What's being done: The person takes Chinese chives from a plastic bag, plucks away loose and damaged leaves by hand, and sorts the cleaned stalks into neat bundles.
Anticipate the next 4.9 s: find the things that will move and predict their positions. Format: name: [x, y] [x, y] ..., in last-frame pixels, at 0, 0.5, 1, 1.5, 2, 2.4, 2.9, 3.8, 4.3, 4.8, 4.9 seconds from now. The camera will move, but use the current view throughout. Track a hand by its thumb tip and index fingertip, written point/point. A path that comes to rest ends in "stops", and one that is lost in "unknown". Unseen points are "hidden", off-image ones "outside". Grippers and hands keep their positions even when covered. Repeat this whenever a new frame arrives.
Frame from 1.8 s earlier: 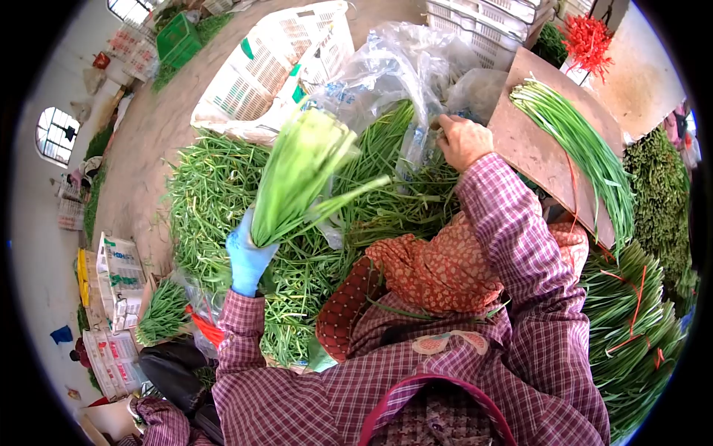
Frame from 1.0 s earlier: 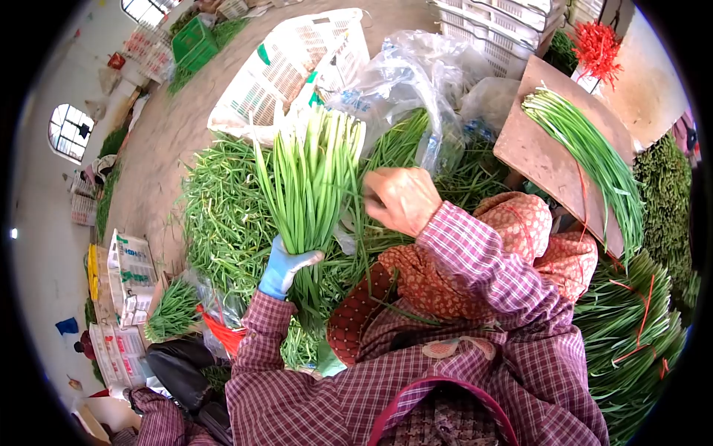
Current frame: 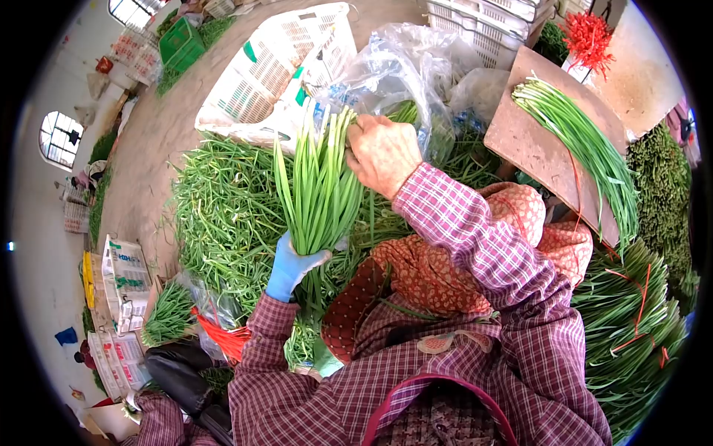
bunch of Chinese chives: [316, 212] [295, 225] [343, 167] [471, 140] [409, 207] [412, 218] [445, 225] [446, 227] [284, 160] [307, 207] [384, 193]
left hand: [329, 250]/[318, 225] [312, 263]/[304, 240] [359, 194]/[340, 176] [405, 310]/[433, 256] [293, 160]/[363, 113] [342, 179]/[360, 145] [411, 171]/[397, 132] [401, 154]/[391, 122] [148, 124]/[156, 125] [237, 75]/[237, 58] [288, 66]/[296, 48]
right hand: [352, 154]/[363, 146] [473, 81]/[491, 87] [323, 205]/[361, 142] [480, 128]/[439, 137] [422, 219]/[391, 211] [472, 203]/[436, 152] [397, 141]/[391, 120] [395, 140]/[393, 118] [604, 37]/[590, 30] outside [332, 24]/[342, 12]

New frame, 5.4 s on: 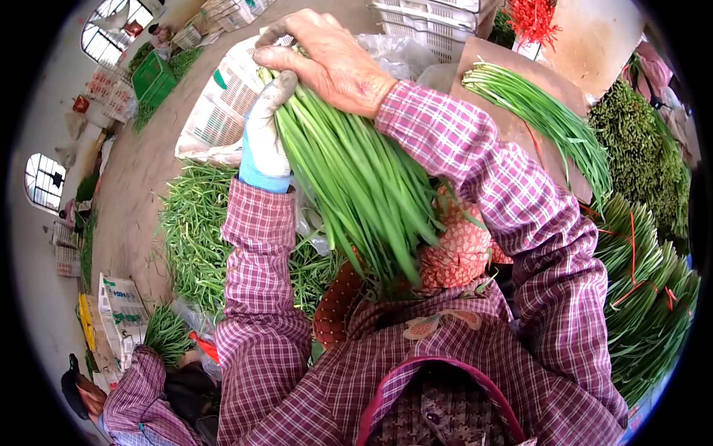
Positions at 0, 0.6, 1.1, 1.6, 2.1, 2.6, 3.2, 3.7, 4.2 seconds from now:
bunch of Chinese chives: [351, 173] [325, 147] [298, 119] [284, 126] [293, 132] [439, 214] [427, 211] [429, 210] [433, 207]
left hand: [278, 78]/[301, 56] [275, 57]/[292, 44] [240, 42]/[247, 36] [269, 58]/[258, 43] [241, 53]/[233, 41] [527, 285]/[528, 274] [514, 301]/[523, 293] [512, 306]/[519, 298] [510, 292]/[514, 285]
right hand: [260, 62]/[273, 35] [324, 20]/[329, 7] [320, 161]/[328, 148] [357, 118]/[337, 131] [361, 131]/[358, 81] [514, 154]/[511, 128] [464, 203]/[466, 194] [474, 185]/[481, 181] [458, 180]/[461, 159]

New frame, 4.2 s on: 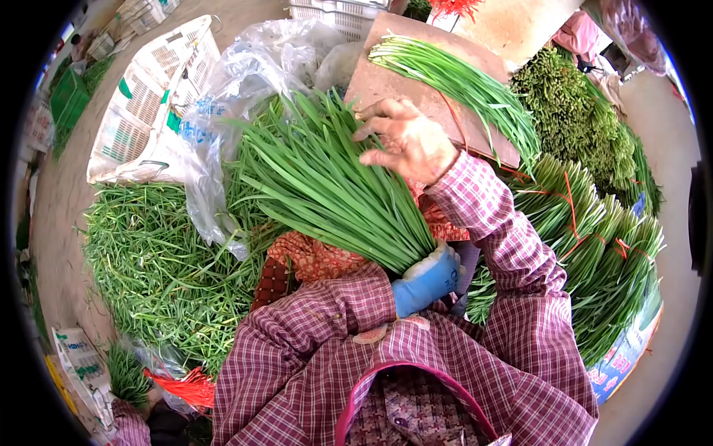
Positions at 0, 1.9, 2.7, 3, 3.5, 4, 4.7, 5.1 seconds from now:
bunch of Chinese chives: [345, 192] [347, 192] [341, 194] [340, 194] [341, 194] [342, 196] [357, 194] [195, 167]
left hand: [445, 268]/[448, 261] [430, 249]/[431, 242] [457, 285]/[468, 264] [447, 284]/[461, 264] [447, 275]/[460, 258] [443, 251]/[459, 243] [416, 239]/[422, 213] [51, 204]/[48, 184]
right hand: [365, 161]/[367, 137] [398, 88]/[399, 68] [392, 216]/[407, 207] [392, 217]/[406, 206] [396, 214]/[401, 209] [422, 225]/[422, 223] [507, 107]/[496, 104] [357, 156]/[347, 140]

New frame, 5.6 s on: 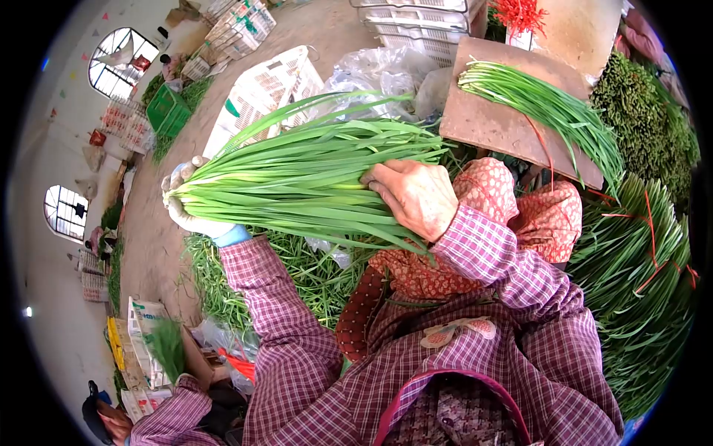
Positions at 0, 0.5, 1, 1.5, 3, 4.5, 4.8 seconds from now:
bunch of Chinese chives: [306, 176] [324, 173] [307, 187] [291, 188] [312, 197] [293, 195] [291, 196]
left hand: [167, 201]/[171, 188] [194, 177]/[199, 171] [205, 160]/[198, 143] [155, 199]/[155, 189] [175, 183]/[172, 165] [190, 193]/[180, 181] [187, 193]/[178, 182]
right hand: [377, 188]/[375, 182] [365, 184]/[369, 169] [389, 165]/[390, 153] [420, 190]/[419, 183] [326, 104]/[308, 115] [355, 161]/[360, 153] [335, 177]/[340, 162]

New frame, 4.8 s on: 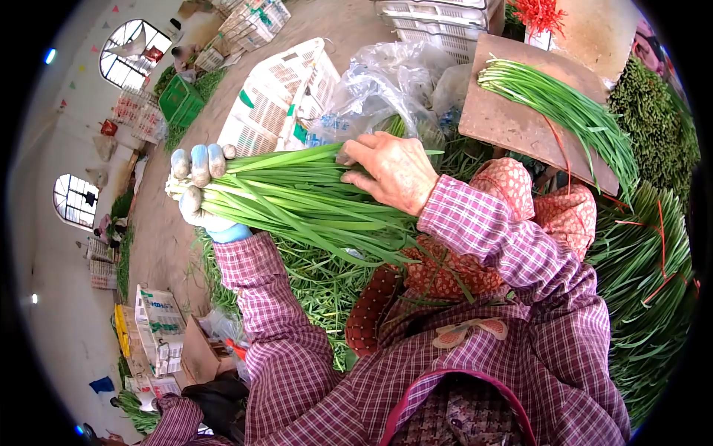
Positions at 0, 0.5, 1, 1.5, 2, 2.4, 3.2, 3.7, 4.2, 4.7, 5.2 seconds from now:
bunch of Chinese chives: [303, 195] [288, 193] [294, 201] [302, 187] [295, 190] [268, 194] [303, 188] [297, 185] [276, 196] [310, 190] [313, 183]
left hand: [193, 191]/[184, 180] [240, 175]/[226, 155] [191, 186]/[185, 175] [174, 192]/[172, 183] [184, 178]/[181, 167] [228, 162]/[217, 152] [174, 184]/[181, 181] [177, 175]/[180, 169] [198, 173]/[193, 168] [171, 192]/[184, 184] [174, 187]/[186, 183]
right hand: [350, 175]/[355, 160] [387, 153]/[391, 151] [475, 164]/[474, 156] [381, 216]/[382, 206] [364, 211]/[373, 202] [438, 181]/[439, 184] [418, 191]/[422, 187] [352, 217]/[356, 200] [400, 178]/[406, 178] [435, 231]/[436, 220] [398, 234]/[407, 220]

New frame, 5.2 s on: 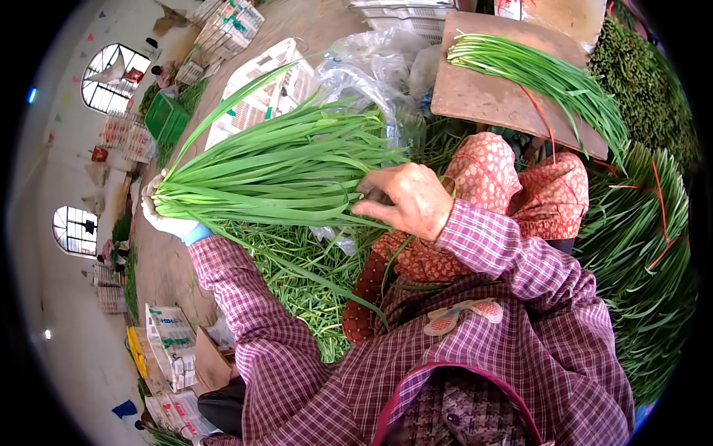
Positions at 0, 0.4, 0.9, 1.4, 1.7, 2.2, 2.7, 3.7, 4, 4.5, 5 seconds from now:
bunch of Chinese chives: [276, 173] [279, 179] [279, 180] [283, 182] [284, 179] [294, 172] [291, 171] [289, 174] [294, 173] stops
left hand: [142, 196]/[152, 190] [144, 208]/[151, 193] [141, 200]/[152, 193] [141, 205]/[147, 200] [141, 202]/[148, 195] [154, 207]/[160, 189] [154, 207]/[161, 188] [157, 205]/[164, 187] [156, 214]/[163, 193] [167, 220]/[156, 204] [158, 214]/[160, 196]
right hand: [360, 211]/[371, 195] [394, 211]/[413, 202] [358, 179]/[370, 171] [362, 125]/[373, 115] [338, 125]/[347, 116] [392, 152]/[395, 142] [375, 163]/[384, 146] [344, 162]/[352, 149] [400, 116]/[404, 131] [381, 124]/[390, 99] [362, 113]/[373, 99]

